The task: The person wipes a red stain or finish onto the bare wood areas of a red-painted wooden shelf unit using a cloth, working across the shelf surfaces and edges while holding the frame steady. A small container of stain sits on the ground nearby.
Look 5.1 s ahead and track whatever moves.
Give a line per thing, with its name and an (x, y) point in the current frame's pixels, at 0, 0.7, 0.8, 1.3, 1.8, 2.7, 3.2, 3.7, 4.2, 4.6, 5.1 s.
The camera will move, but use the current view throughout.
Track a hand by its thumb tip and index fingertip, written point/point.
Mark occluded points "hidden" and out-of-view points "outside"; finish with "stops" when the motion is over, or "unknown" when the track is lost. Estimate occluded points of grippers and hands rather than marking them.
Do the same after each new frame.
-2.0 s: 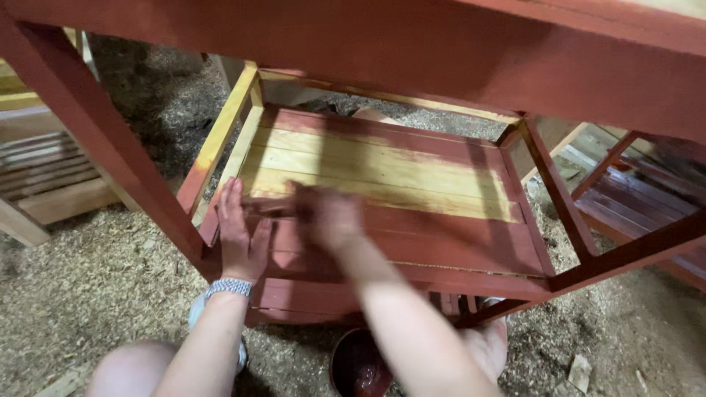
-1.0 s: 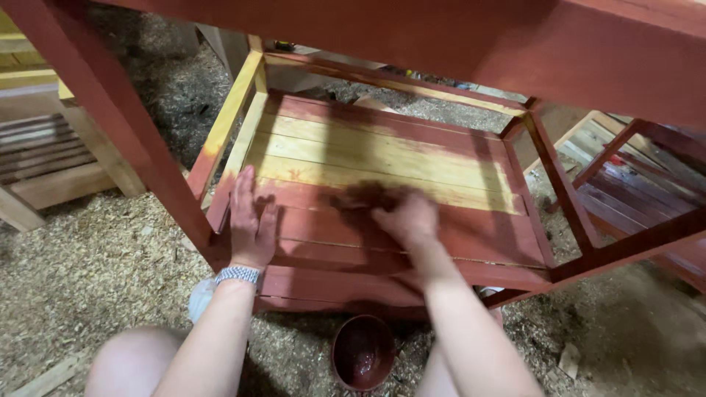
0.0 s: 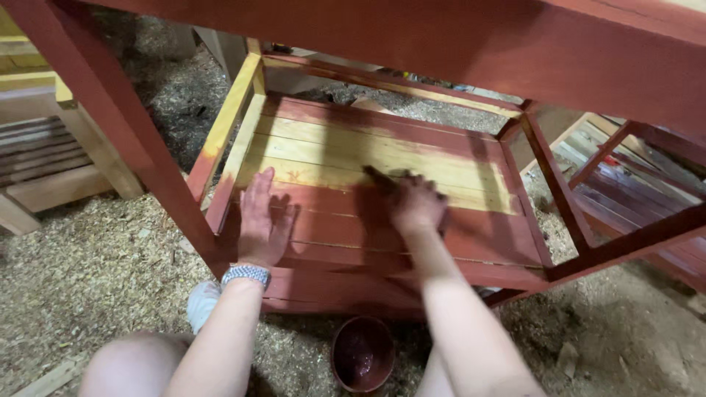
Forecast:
red-stained cloth rag: (393, 187) (391, 190) (357, 189) (402, 198) (417, 214) (417, 214) (417, 214) (417, 214) (417, 214) (400, 194) (285, 191)
right hand: (394, 197)/(406, 171) (380, 203)/(386, 180) (359, 203)/(364, 176) (395, 208)/(401, 190) (358, 193)/(359, 185) (349, 190)/(354, 185) (349, 195)/(347, 190) (350, 193)/(354, 185) (353, 186)/(357, 181) (388, 187)/(394, 180) (287, 200)/(290, 178)

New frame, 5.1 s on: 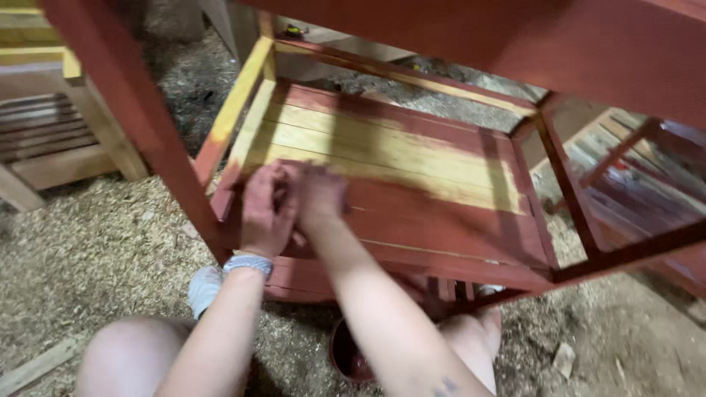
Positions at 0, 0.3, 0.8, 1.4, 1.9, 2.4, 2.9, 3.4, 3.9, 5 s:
red-stained cloth rag: (293, 182) (363, 195) (430, 196) (483, 215) (377, 213) (401, 184) (494, 185) (336, 146) (411, 164) (349, 154)
left hand: (297, 194)/(275, 162) (288, 193)/(265, 163) (313, 206)/(300, 169) (298, 207)/(285, 174) (337, 203)/(325, 176) (413, 230)/(411, 190) (503, 225)/(501, 219) (320, 171)/(312, 163) (427, 204)/(425, 189) (334, 185)/(336, 169)
right hand: (295, 191)/(299, 169) (361, 203)/(374, 176) (441, 206)/(452, 188) (484, 226)/(503, 202) (369, 226)/(375, 196) (500, 235)/(510, 215) (515, 239)/(525, 228) (509, 237)/(516, 228) (504, 232)/(520, 222) (500, 234)/(518, 221)

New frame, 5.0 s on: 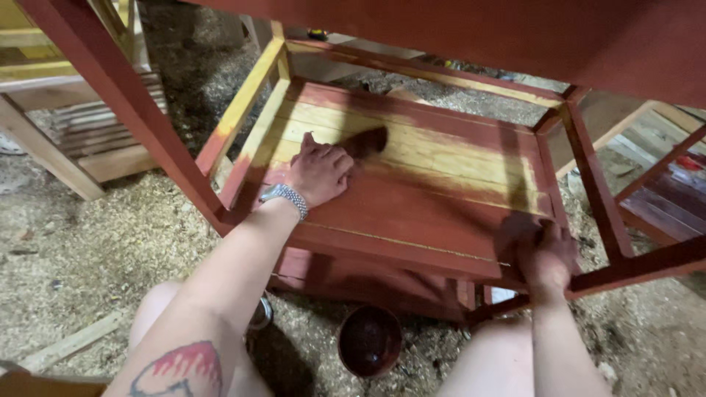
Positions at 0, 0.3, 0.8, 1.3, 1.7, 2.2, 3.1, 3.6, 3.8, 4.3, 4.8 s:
red-stained cloth rag: (359, 148) (378, 144) (366, 149) (290, 134) (448, 177) (394, 180) (269, 156) (259, 179) (268, 165) (276, 154) (289, 116)
left hand: (345, 178)/(348, 163) (387, 193)/(395, 175) (343, 184)/(350, 168) (310, 175)/(304, 167) (469, 201)/(471, 189) (268, 208)/(269, 197) (232, 196)/(223, 189) (241, 202)/(228, 192) (228, 201)/(228, 196) (239, 201)/(233, 195) (226, 201)/(233, 195)
right hand: (522, 236)/(543, 224) (519, 233)/(542, 215) (452, 217)/(465, 200) (432, 217)/(446, 201) (470, 209)/(471, 189) (361, 215)/(376, 193) (261, 173)/(268, 148) (260, 196)/(267, 177) (266, 182)/(277, 162) (268, 168)/(278, 147) (274, 122)/(280, 106)

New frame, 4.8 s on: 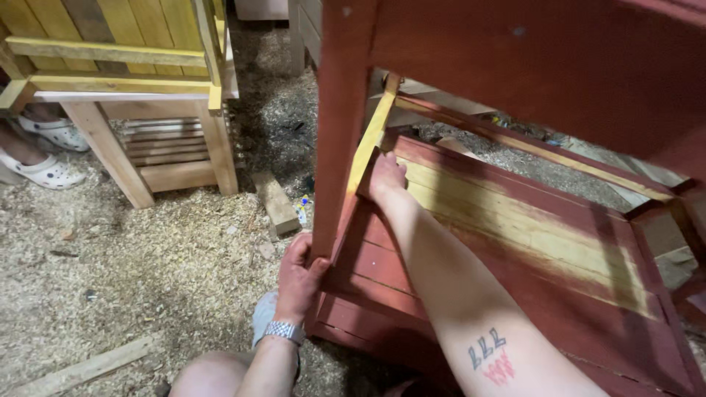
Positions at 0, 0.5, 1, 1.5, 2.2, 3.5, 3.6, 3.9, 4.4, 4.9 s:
red-stained cloth rag: (374, 168) (353, 230) (354, 195) (374, 156) (370, 135) (365, 173) (370, 159) (373, 135) (390, 121) (395, 77)
left hand: (330, 262)/(324, 249) (333, 256)/(325, 248) (345, 248)/(336, 232) (344, 233)/(327, 227) (324, 248)/(322, 227) (303, 224)/(315, 210) (307, 212)/(327, 203) (324, 227)/(335, 191) (355, 147)/(364, 150) (381, 136)/(370, 134)
right hand: (359, 172)/(366, 156) (361, 252)/(358, 233) (333, 206)/(340, 182) (342, 186)/(355, 169) (353, 146)/(361, 136) (337, 202)/(350, 176) (344, 176)/(355, 154) (356, 137)/(368, 129) (366, 135)/(373, 128) (381, 86)/(387, 81)

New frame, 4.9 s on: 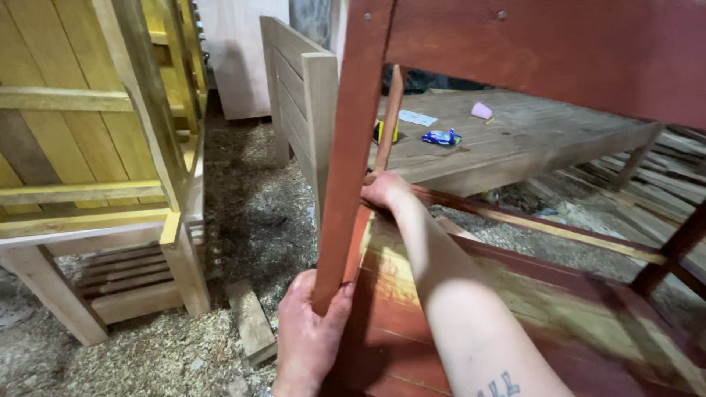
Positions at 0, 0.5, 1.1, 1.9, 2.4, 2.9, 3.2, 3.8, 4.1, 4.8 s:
red-stained cloth rag: (371, 180) (365, 227) (382, 211) (366, 202) (393, 239) (401, 117) (392, 159) (413, 101) (394, 164) (406, 224)
left hand: (349, 285)/(338, 276) (352, 279)/(340, 271) (342, 320)/(329, 301) (328, 329)/(322, 310) (335, 315)/(328, 297) (339, 325)/(330, 300) (352, 303)/(338, 285) (349, 300)/(339, 280) (351, 286)/(338, 268) (350, 307)/(340, 290)
right hand: (357, 191)/(363, 184) (361, 249)/(349, 231) (364, 200)/(359, 191) (375, 226)/(361, 188) (396, 239)/(395, 214) (383, 159)/(379, 119) (386, 190)/(382, 168) (382, 139)/(387, 103) (388, 195)/(384, 174) (409, 203)/(403, 186)

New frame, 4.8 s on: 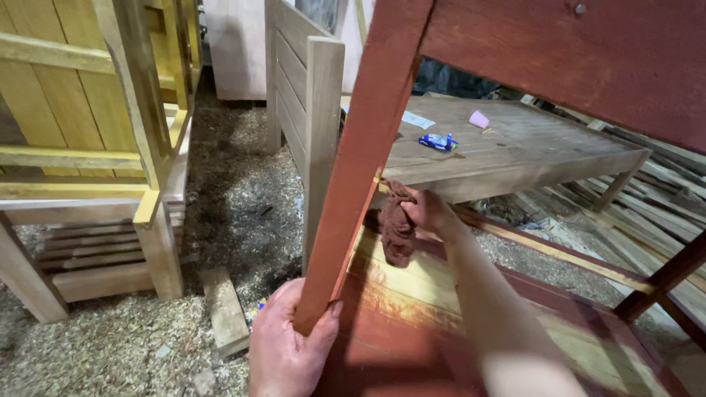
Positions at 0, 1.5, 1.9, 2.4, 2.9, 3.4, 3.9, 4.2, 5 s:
red-stained cloth rag: (397, 224) (390, 224) (387, 227) (391, 220) (386, 217) (380, 228) (413, 230) (393, 230) (389, 219)
left hand: (336, 303)/(328, 284) (341, 301)/(325, 273) (338, 300)/(326, 278) (339, 300)/(325, 274) (341, 291)/(325, 267) (328, 301)/(316, 277) (330, 297)/(318, 276) (326, 300)/(315, 277) (305, 305)/(296, 281)
right hand: (402, 203)/(398, 185) (381, 175)/(374, 165) (371, 184)/(375, 176) (410, 181)/(400, 159) (400, 200)/(391, 178) (381, 197)/(383, 172) (444, 210)/(443, 189) (391, 206)/(387, 180) (375, 192)/(383, 179)

